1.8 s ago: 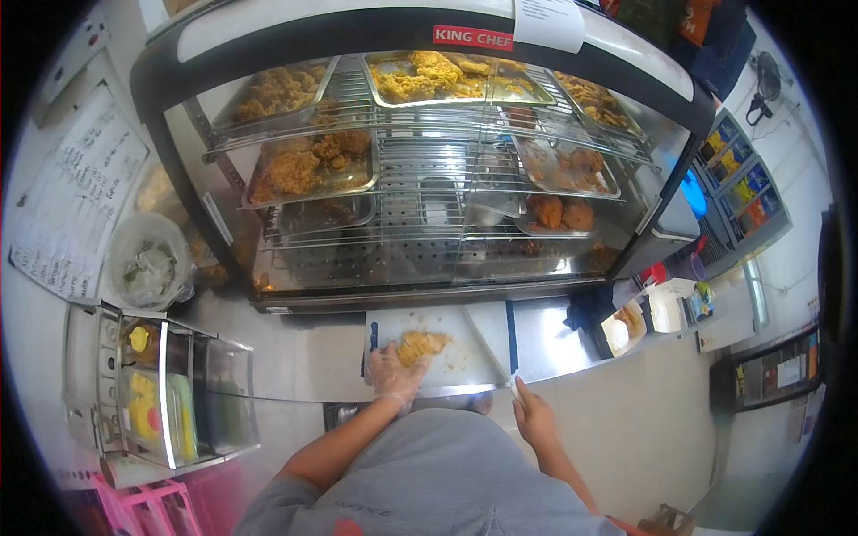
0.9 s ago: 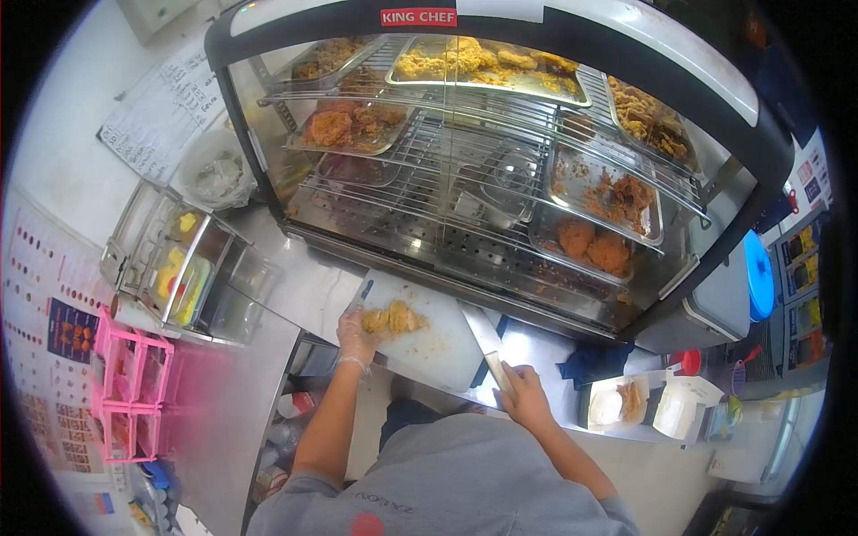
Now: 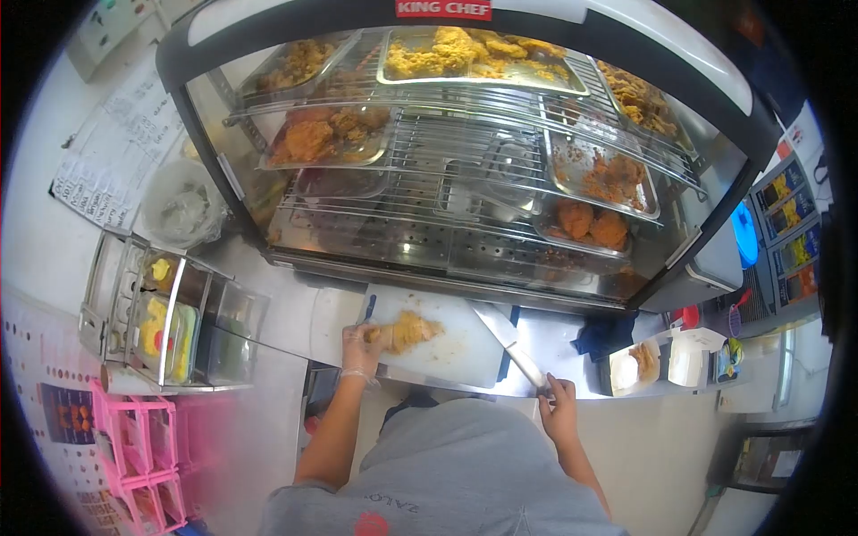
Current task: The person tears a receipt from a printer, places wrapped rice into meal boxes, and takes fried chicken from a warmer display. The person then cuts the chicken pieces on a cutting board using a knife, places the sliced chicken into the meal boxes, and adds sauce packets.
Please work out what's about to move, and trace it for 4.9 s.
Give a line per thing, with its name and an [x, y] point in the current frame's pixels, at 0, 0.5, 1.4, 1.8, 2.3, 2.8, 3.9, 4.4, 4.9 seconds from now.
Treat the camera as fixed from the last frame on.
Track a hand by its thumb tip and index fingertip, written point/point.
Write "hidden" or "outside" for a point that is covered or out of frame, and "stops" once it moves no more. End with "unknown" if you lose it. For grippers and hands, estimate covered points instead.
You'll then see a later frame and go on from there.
sliced fried chicken piece: [408, 331] [416, 330] [416, 329] [422, 323] [431, 329] [522, 357] [693, 371] stops
left hand: [387, 340]/[373, 328] [413, 344]/[381, 311] [429, 349]/[393, 310] [443, 329]/[414, 304] [426, 318]/[438, 304] [540, 345]/[551, 338] [713, 362]/[709, 356] [711, 356]/[705, 346] [714, 377]/[711, 362]
right hand: [542, 400]/[549, 376] [511, 410]/[520, 387] [556, 417]/[561, 395] [566, 416]/[571, 395] [574, 423]/[581, 406] [559, 446]/[572, 432] [620, 493]/[624, 488] [638, 489]/[643, 484] [707, 431]/[737, 411]

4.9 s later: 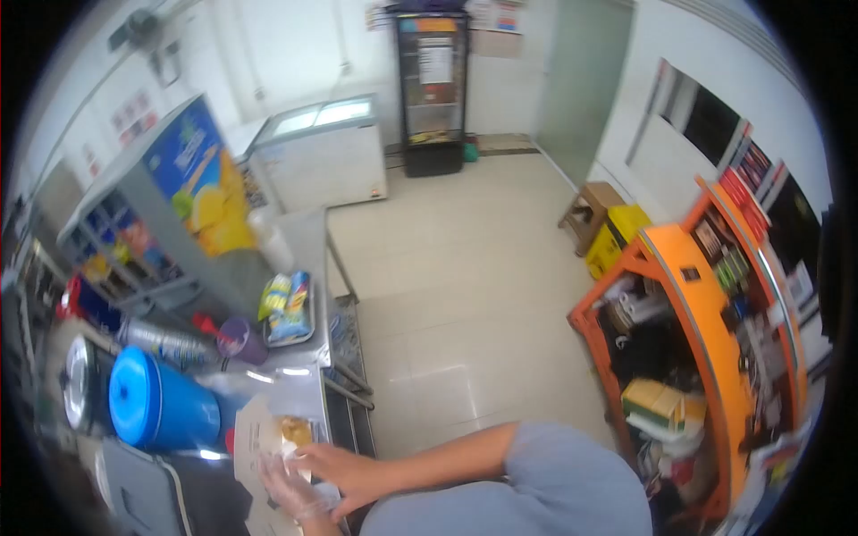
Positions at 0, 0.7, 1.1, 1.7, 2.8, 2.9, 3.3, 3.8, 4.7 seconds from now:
white meal box with rice: [279, 437] [279, 437] [279, 437] [279, 437] [279, 437] [279, 437] [279, 437] [279, 437] [298, 456]
left hand: [274, 463]/[264, 453] outside unknown
right hand: [332, 509]/[289, 459] outside unknown

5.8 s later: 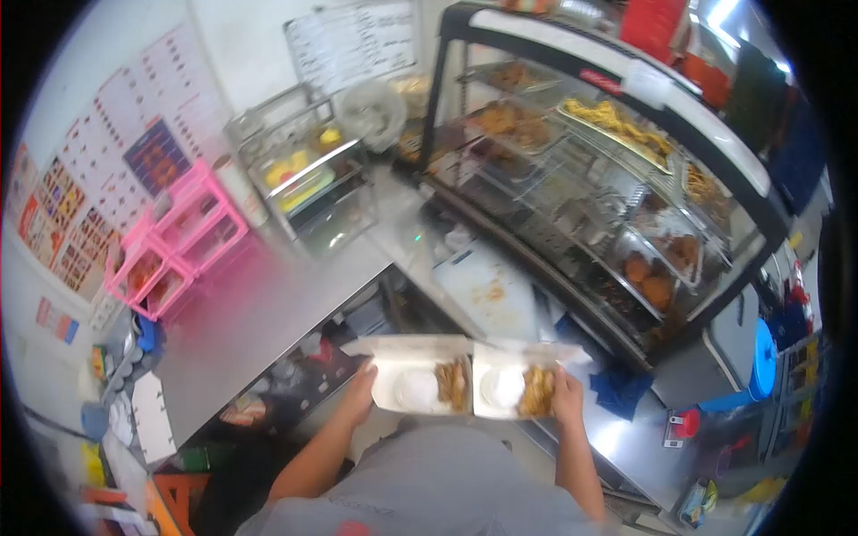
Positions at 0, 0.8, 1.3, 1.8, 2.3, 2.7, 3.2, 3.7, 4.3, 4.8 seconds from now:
sliced fried chicken piece: [536, 390] [295, 294] [270, 284] stops
white meal box with rice: [421, 385] [245, 351] [218, 330] stops
white meal box with rice: [516, 385] [280, 303] [254, 290] stops
white paper receipt: [648, 84] [648, 84] [648, 84] [648, 84] [646, 78] [655, 86] [269, 236] [195, 324] [193, 395] [198, 395]
left hand: [375, 370]/[381, 360] [210, 362]/[219, 358] [221, 351]/[201, 357] [307, 283]/[288, 266] [318, 289]/[304, 271] [311, 305]/[300, 287] [276, 280]/[282, 277] [188, 335]/[194, 330] [186, 396]/[181, 400] [188, 397]/[187, 401]
right hand: [560, 370]/[548, 381] [289, 272]/[296, 276] [305, 245]/[308, 248] [430, 96]/[429, 84] [636, 66]/[667, 61] [653, 84]/[669, 79] [273, 228]/[258, 224] [194, 300]/[187, 304] [170, 208]/[167, 200] [148, 200]/[148, 198]

